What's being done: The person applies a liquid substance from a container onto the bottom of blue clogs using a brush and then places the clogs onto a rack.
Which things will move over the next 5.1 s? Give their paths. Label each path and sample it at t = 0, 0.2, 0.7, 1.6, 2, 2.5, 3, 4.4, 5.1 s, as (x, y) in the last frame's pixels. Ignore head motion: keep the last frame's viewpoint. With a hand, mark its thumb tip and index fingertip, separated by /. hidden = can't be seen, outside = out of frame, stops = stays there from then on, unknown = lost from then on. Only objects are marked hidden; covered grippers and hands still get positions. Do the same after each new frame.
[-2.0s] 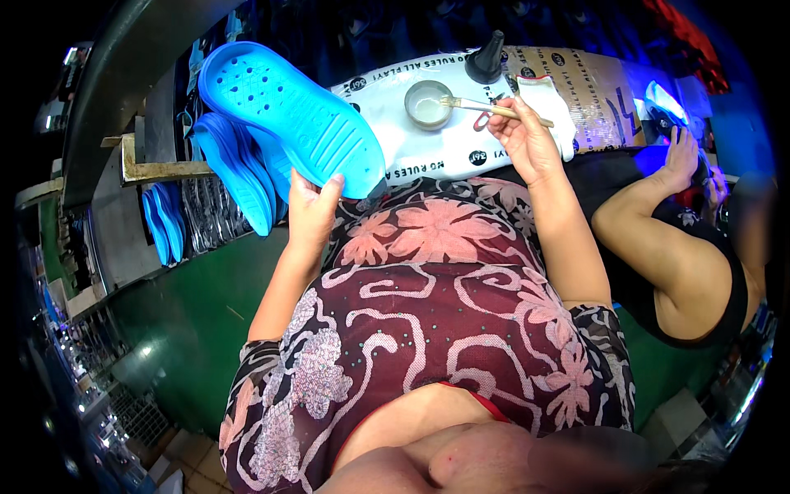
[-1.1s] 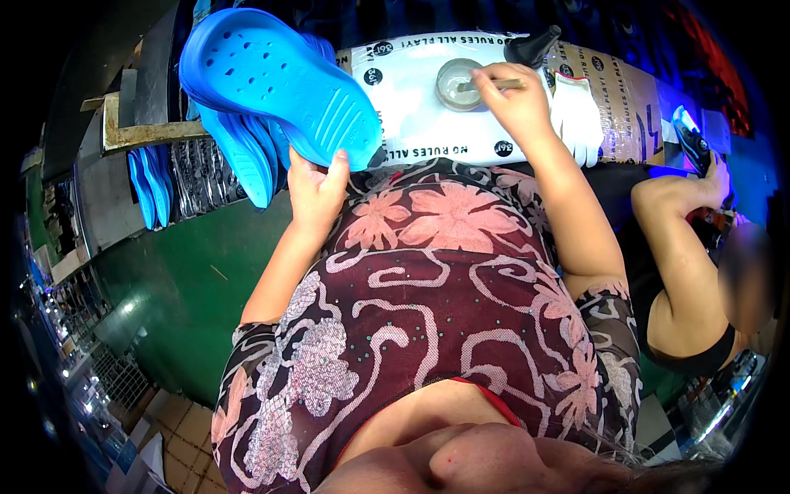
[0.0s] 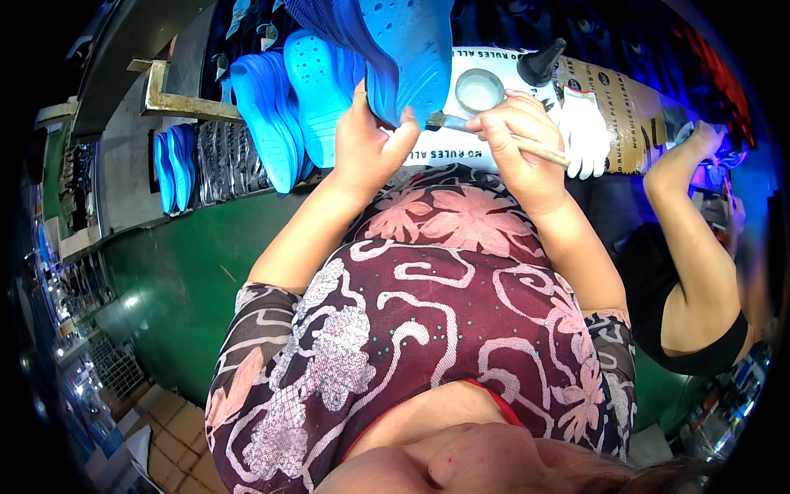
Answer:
wooden-handled brush: (500, 137) (502, 141) (502, 144) (509, 164) (589, 165) (583, 182) (545, 163) (436, 150) (438, 138)
blue clog sole: (401, 43) (392, 47) (390, 56) (425, 87) outside hidden hidden hidden hidden
blue clog sole: (264, 121) (264, 121) (264, 121) (264, 121) (264, 121) (264, 121) (264, 121) (275, 69) (303, 71)
left hand: (409, 113)/(381, 67) (405, 115)/(372, 68) (403, 123)/(371, 78) (408, 121)/(406, 97) (371, 101)/(340, 31) unknown
right hand: (483, 120)/(482, 128) (482, 121)/(483, 131) (475, 125)/(481, 133) (475, 135)/(482, 143) (572, 134)/(558, 146) (590, 161)/(568, 169) (548, 142)/(526, 151) (410, 123)/(416, 142) (411, 120)/(422, 133)

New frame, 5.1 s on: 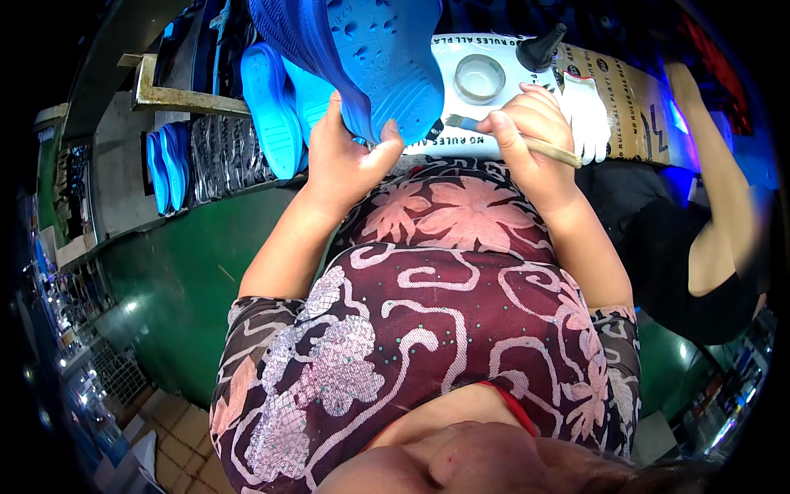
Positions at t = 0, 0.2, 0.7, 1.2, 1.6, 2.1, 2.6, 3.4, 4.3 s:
wooden-handled brush: (512, 138) (506, 147) (508, 153) (537, 142) (573, 162) (580, 173) (549, 147) (485, 65) (513, 63)
blue clog sole: (377, 56) (378, 55) (365, 64) (370, 62) (468, 46) hidden hidden hidden hidden
blue clog sole: (311, 101) (311, 101) (311, 101) (311, 101) (311, 101) (311, 101) (311, 101) (283, 84) (272, 38)
left hand: (392, 124)/(371, 83) (395, 124)/(374, 83) (402, 127)/(389, 97) (403, 119)/(404, 92) (417, 136)/(425, 61) unknown
right hand: (489, 118)/(493, 131) (482, 128)/(489, 137) (489, 129)/(485, 142) (523, 113)/(512, 131) (575, 138)/(553, 147) (585, 151)/(561, 157) (556, 124)/(532, 136) (468, 54)/(470, 60) (509, 42)/(495, 57)

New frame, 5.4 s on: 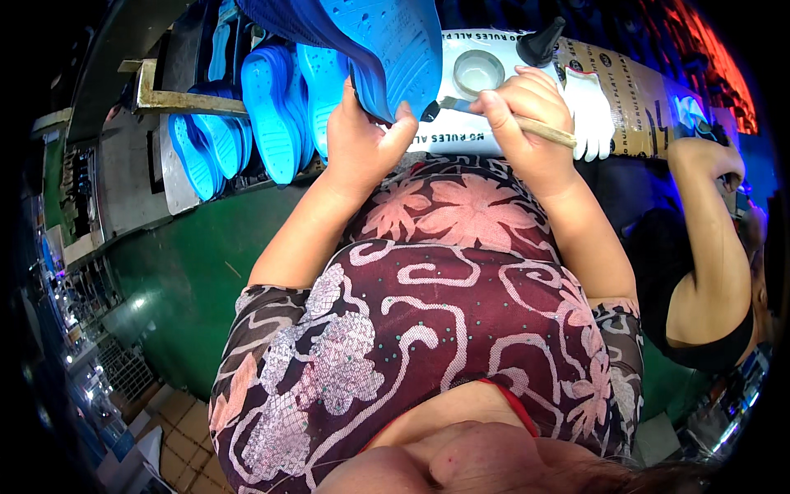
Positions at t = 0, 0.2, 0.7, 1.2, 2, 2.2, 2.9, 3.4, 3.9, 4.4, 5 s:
wooden-handled brush: (509, 119) (505, 128) (498, 133) (496, 137) (580, 153) (575, 153) (523, 108) (523, 117) (489, 107) (476, 121) (449, 134)
blue clog sole: (377, 43) (382, 42) (365, 43) (369, 58) hidden hidden hidden hidden hidden hidden hidden
blue clog sole: (270, 116) (270, 116) (270, 116) (270, 116) (270, 116) (270, 116) (270, 116) (186, 135) (219, 54) (305, 37) (306, 47)
left hand: (407, 107)/(378, 69) (408, 109)/(379, 70) (409, 104)/(381, 68) (411, 110)/(397, 82) unknown
right hand: (479, 98)/(487, 110) (475, 108)/(484, 116) (471, 113)/(480, 125) (462, 119)/(475, 125) (584, 130)/(568, 142) (582, 132)/(561, 141) (515, 83)/(500, 105) (523, 88)/(507, 110) (477, 72)/(460, 101) (448, 96)/(454, 117) (422, 116)/(439, 129)

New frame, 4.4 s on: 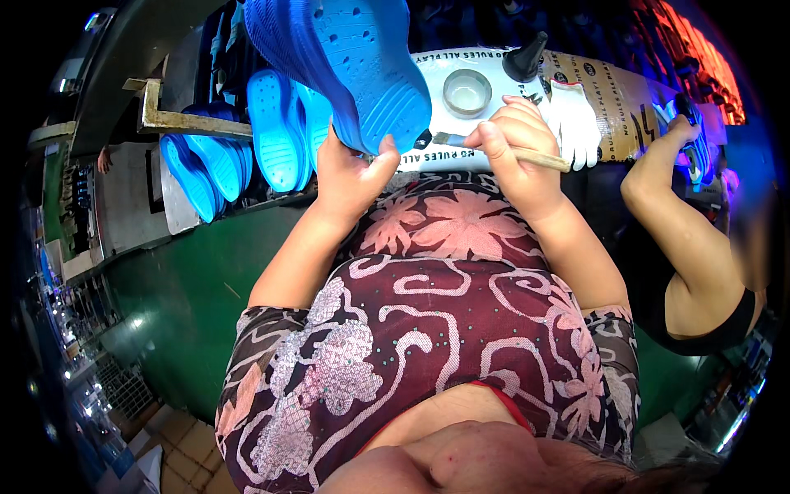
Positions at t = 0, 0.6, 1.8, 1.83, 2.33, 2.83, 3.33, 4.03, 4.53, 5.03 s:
wooden-handled brush: (501, 149) (480, 162) (565, 152) (571, 153) (569, 174) (543, 164) (526, 116) (475, 74) (504, 68) (421, 134)
blue clog sole: (358, 68) (357, 78) outside outside hidden hidden hidden hidden hidden hidden
blue clog sole: (316, 121) (316, 121) (316, 121) (316, 121) (316, 121) (316, 121) (316, 121) (277, 116) (230, 87) (280, 65)
left hand: (389, 139)/(371, 106) (390, 141)/(366, 104) (360, 117)/(333, 63) (358, 131)/(340, 71) unknown
right hand: (478, 127)/(480, 144) (456, 146)/(468, 156) (538, 131)/(529, 149) (544, 132)/(531, 149) (574, 151)/(554, 160) (547, 141)/(525, 153) (521, 90)/(506, 106) (455, 64)/(459, 73) (494, 42)/(480, 61) (387, 117)/(398, 131)

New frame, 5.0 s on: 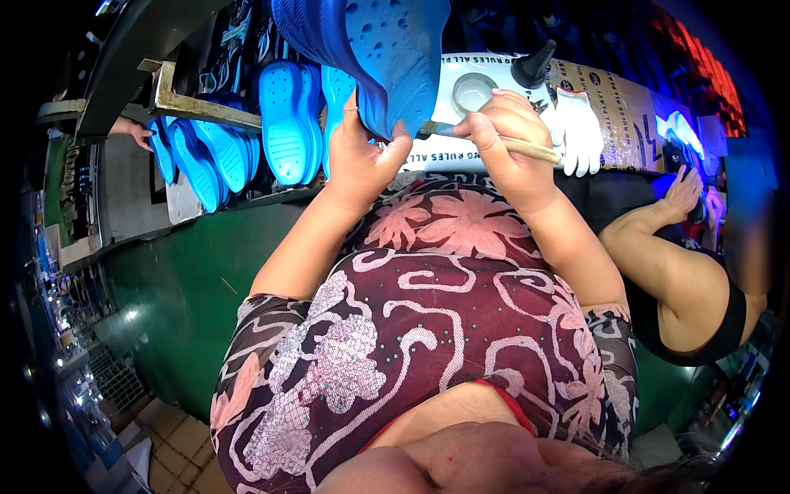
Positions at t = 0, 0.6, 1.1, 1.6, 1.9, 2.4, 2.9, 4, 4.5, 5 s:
wooden-handled brush: (491, 138) (492, 138) (505, 147) (501, 152) (496, 153) (576, 161) (579, 167) (535, 133) (502, 129) (494, 144)
blue clog sole: (383, 56) (382, 60) (386, 67) (368, 76) (361, 74) (566, 42) hidden hidden hidden hidden
blue clog sole: (286, 123) (286, 123) (286, 123) (286, 123) (286, 123) (286, 123) (286, 123) (272, 118) (317, 50) (350, 56)
left hand: (400, 127)/(365, 77) (399, 130)/(368, 82) (404, 131)/(381, 93) (403, 128)/(382, 103) (404, 129)/(383, 94) (417, 145)/(424, 76) unknown
right hand: (467, 120)/(469, 133) (467, 119)/(477, 134) (472, 131)/(483, 139) (466, 133)/(476, 143) (463, 132)/(477, 144) (568, 135)/(558, 151) (583, 142)/(562, 153) (529, 106)/(511, 126) (488, 97)/(475, 123) (472, 119)/(472, 138)

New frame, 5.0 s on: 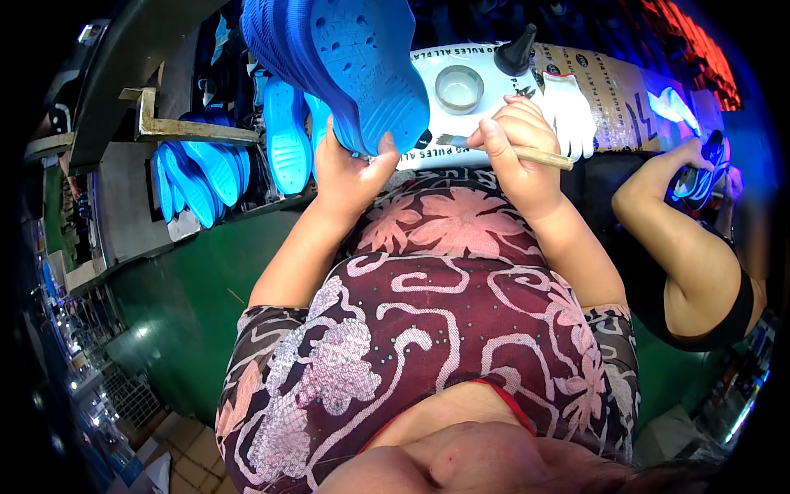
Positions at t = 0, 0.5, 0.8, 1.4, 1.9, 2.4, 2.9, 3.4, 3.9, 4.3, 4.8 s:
wooden-handled brush: (504, 149) (493, 153) (495, 153) (488, 150) (545, 154) (570, 169) (533, 161) (500, 158) (512, 153) (503, 95) (463, 86)
blue clog sole: (358, 68) (353, 70) (345, 69) (383, 75) outside hidden hidden hidden hidden hidden hidden
blue clog sole: (318, 121) (318, 121) (318, 121) (318, 121) (318, 121) (318, 121) (318, 121) (318, 121) (318, 121) (318, 121) (295, 93)
left hand: (389, 138)/(366, 102) (385, 139)/(360, 101) (389, 135)/(360, 99) (405, 146)/(384, 106) (366, 112)/(344, 61) unknown
right hand: (482, 126)/(481, 144) (463, 136)/(474, 146) (467, 136)/(476, 147) (455, 131)/(470, 146) (529, 126)/(526, 146) (569, 145)/(557, 159) (535, 141)/(521, 153) (493, 137)/(481, 153) (507, 129)/(496, 148) (493, 76)/(485, 90) (445, 78)/(455, 83)

